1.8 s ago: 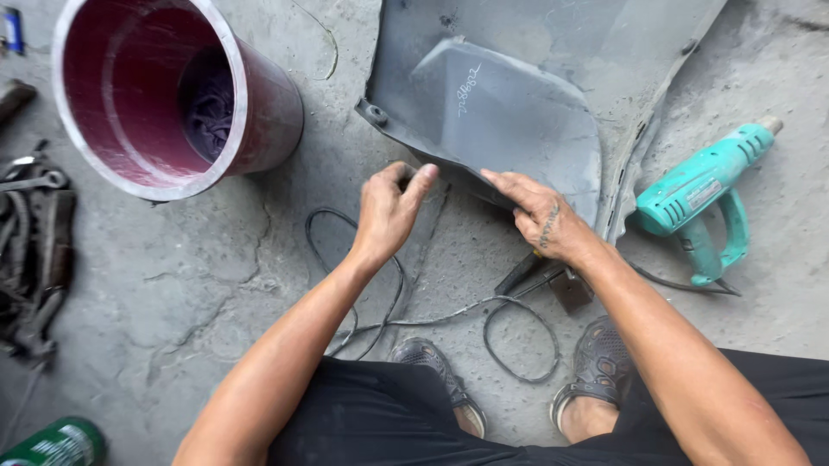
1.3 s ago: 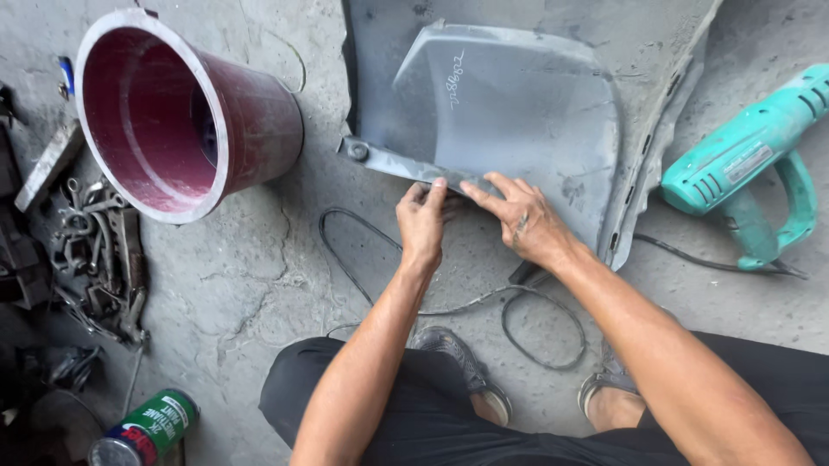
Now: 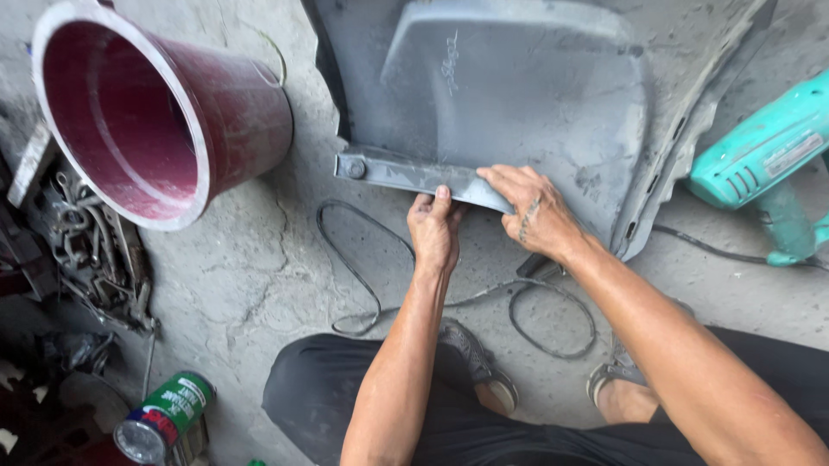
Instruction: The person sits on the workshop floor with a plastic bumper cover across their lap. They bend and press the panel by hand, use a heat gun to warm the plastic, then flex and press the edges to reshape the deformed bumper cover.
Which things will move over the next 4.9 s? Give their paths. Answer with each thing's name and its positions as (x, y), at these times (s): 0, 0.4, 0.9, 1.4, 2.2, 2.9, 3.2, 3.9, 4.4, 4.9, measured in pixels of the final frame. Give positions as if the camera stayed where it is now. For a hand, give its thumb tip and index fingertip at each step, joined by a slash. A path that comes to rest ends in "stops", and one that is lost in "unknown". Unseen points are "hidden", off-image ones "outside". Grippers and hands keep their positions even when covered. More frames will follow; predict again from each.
gray plastic bumper cover: (518, 91) (521, 81) (521, 94) (513, 99) (507, 106) (538, 89) (540, 90) (524, 12) outside outside
left hand: (440, 189)/(448, 182) (441, 191)/(443, 178) (437, 188)/(450, 183) (421, 192)/(427, 184) (420, 191)/(426, 183) (441, 179)/(454, 181) (455, 172)/(468, 171) (443, 145)/(458, 138) (469, 127)/(419, 61) (508, 134)/(453, 66)
right hand: (512, 216)/(483, 170) (510, 220)/(478, 170) (513, 226)/(493, 177) (550, 199)/(551, 175) (527, 279)/(556, 232) (509, 245)/(508, 195) (510, 230)/(476, 186) (568, 197)/(522, 139) (662, 112)/(641, 40) (622, 98)/(590, 31)

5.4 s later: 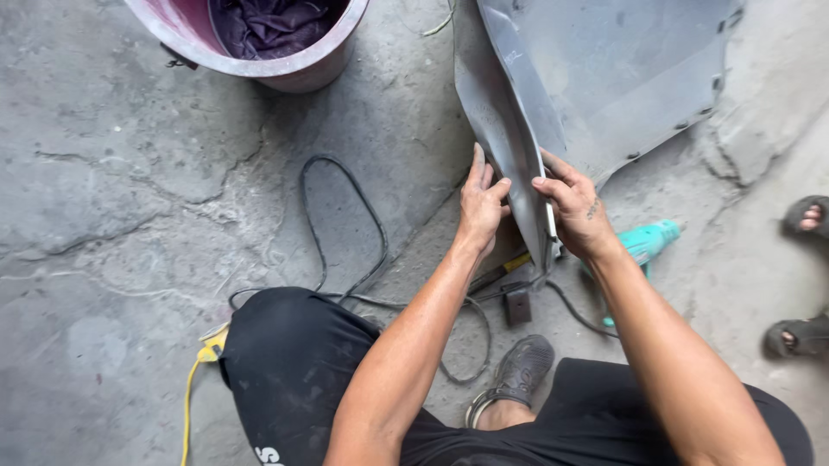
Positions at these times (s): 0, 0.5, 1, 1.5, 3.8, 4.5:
gray plastic bumper cover: (570, 84) (597, 86) outside outside outside (628, 10)
teal heat gun: (644, 246) (644, 246) (644, 246) (644, 246) (644, 246) (646, 222)
left hand: (504, 181)/(476, 147) (534, 182)/(526, 144) (707, 246)/(720, 156) (660, 255)/(628, 166) (424, 61)/(380, 82) (501, 123)/(511, 55)
right hand: (538, 180)/(529, 148) (587, 184)/(570, 141) outside (702, 132)/(697, 51) unknown

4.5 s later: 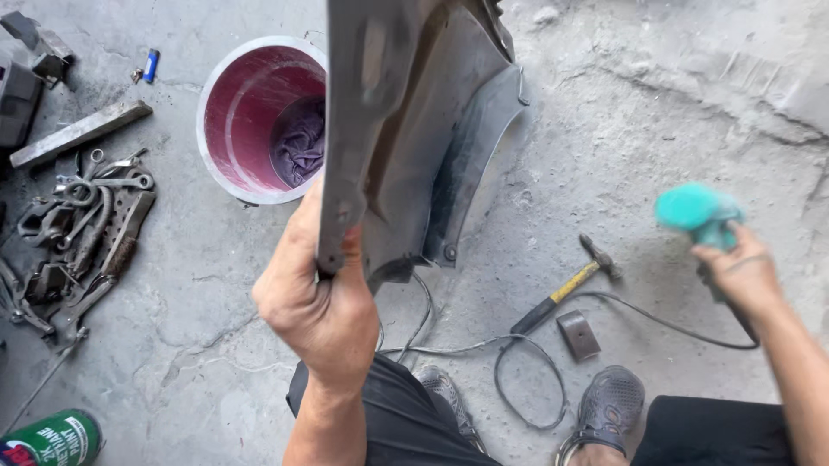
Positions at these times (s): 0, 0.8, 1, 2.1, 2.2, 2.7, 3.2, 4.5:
gray plastic bumper cover: (408, 123) (493, 122) (496, 122) (444, 148) (427, 155) (404, 160) (412, 159) (384, 167)
teal heat gun: (700, 217) (560, 192) (546, 192) (544, 94) (550, 88) (546, 94) (535, 101) (562, 109)
left hand: (355, 213)/(332, 179) (447, 221)/(434, 132) (446, 219)/(432, 146) (406, 216)/(385, 135) (391, 214)/(366, 131) (366, 192)/(335, 124) (383, 204)/(354, 117) (329, 180)/(321, 153)
right hand: (696, 251)/(727, 219) (589, 137)/(572, 115) (573, 130)/(556, 111) (555, 128)/(556, 93) (560, 123)/(558, 94) (555, 132)/(555, 110) (560, 137)/(555, 120) (572, 140)/(564, 119)

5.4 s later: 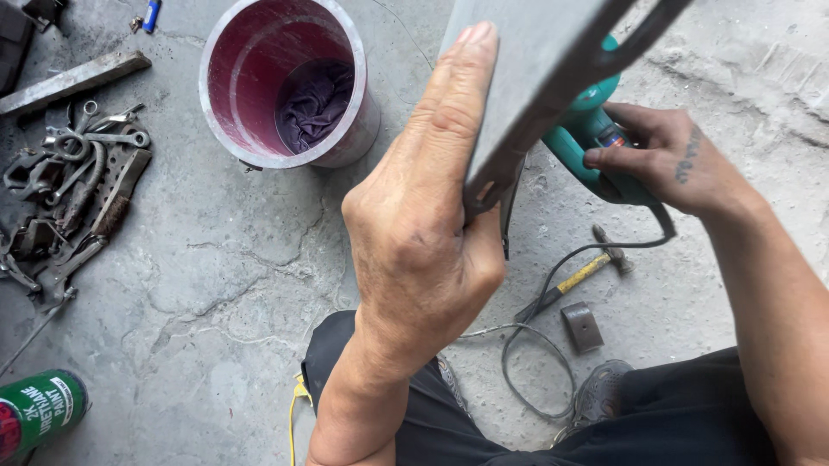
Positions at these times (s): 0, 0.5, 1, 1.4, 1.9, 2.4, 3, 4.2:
gray plastic bumper cover: (538, 65) (567, 70) (561, 78) (551, 66) (568, 62) (550, 87) (529, 101) (464, 86)
teal heat gun: (586, 116) (594, 147) (597, 139) (591, 157) (592, 169) (583, 170) (577, 158) (599, 44)
left hand: (470, 170)/(471, 55) (484, 171)/(492, 68) (463, 178)/(488, 69) (463, 163)/(473, 65) (458, 172)/(484, 68) (474, 161)/(481, 64) (458, 161)/(472, 72) (417, 128)/(400, 61)
right hand: (590, 155)/(585, 119) (584, 111)/(584, 104) (593, 80)/(589, 89) (575, 127)/(571, 102) (568, 127)/(557, 109) (565, 150)/(559, 137) (567, 130)/(563, 122) (598, 95)/(593, 77)

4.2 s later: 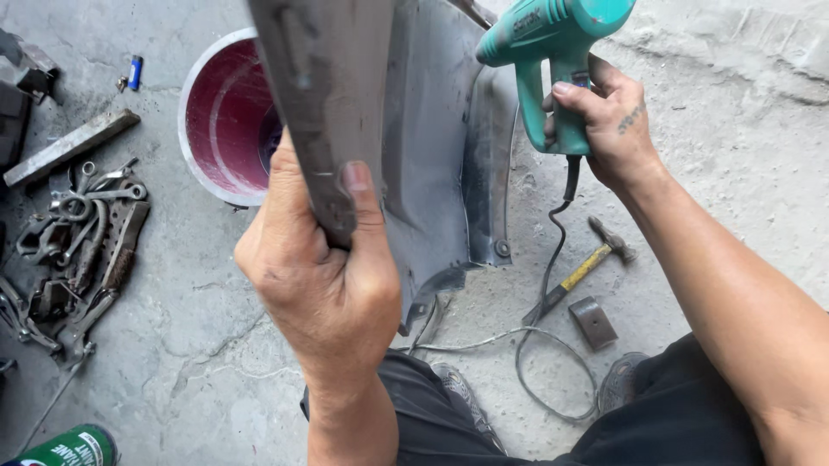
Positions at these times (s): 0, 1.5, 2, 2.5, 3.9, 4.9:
gray plastic bumper cover: (389, 116) (452, 79) (447, 92) (472, 100) (395, 127) (373, 125)
teal heat gun: (554, 39) (567, 135) (553, 139) (579, 118) (554, 31) (546, 50)
left hand: (349, 164)/(317, 103) (403, 191)/(367, 82) (403, 186)/(375, 90) (407, 213)/(393, 101) (357, 175)/(351, 154) (326, 164)/(324, 146)
right hand: (560, 90)/(555, 72) (543, 97)/(545, 83) (552, 130)/(545, 113) (566, 74)/(564, 80) (568, 72)/(557, 60) (564, 90)/(554, 73)

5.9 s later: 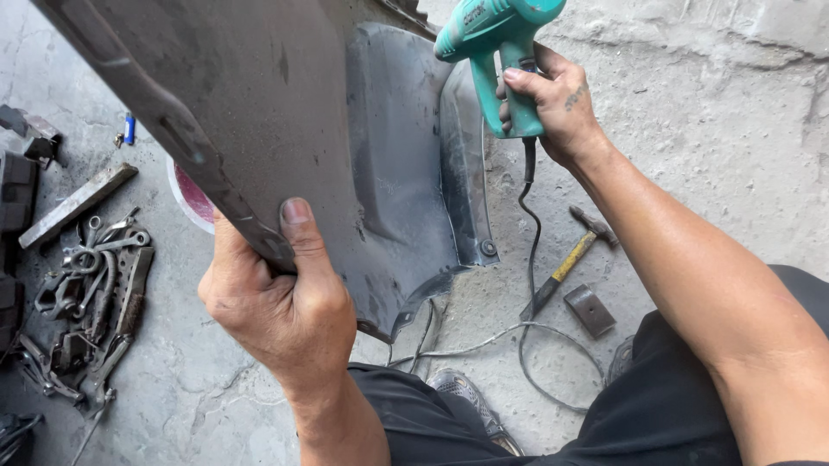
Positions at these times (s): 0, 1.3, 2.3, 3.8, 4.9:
gray plastic bumper cover: (324, 136) (310, 125) (310, 132) (327, 115) (346, 115)
teal heat gun: (501, 36) (501, 25) (495, 42) (474, 116) (488, 147)
left hand: (293, 199)/(279, 177) (288, 191)/(272, 169) (284, 189)/(282, 178) (331, 207)/(268, 126) (349, 220)/(283, 146)
right hand: (510, 75)/(504, 61) (511, 70)/(503, 53) (512, 83)/(504, 70) (498, 147)/(485, 115) (492, 168)/(476, 129)

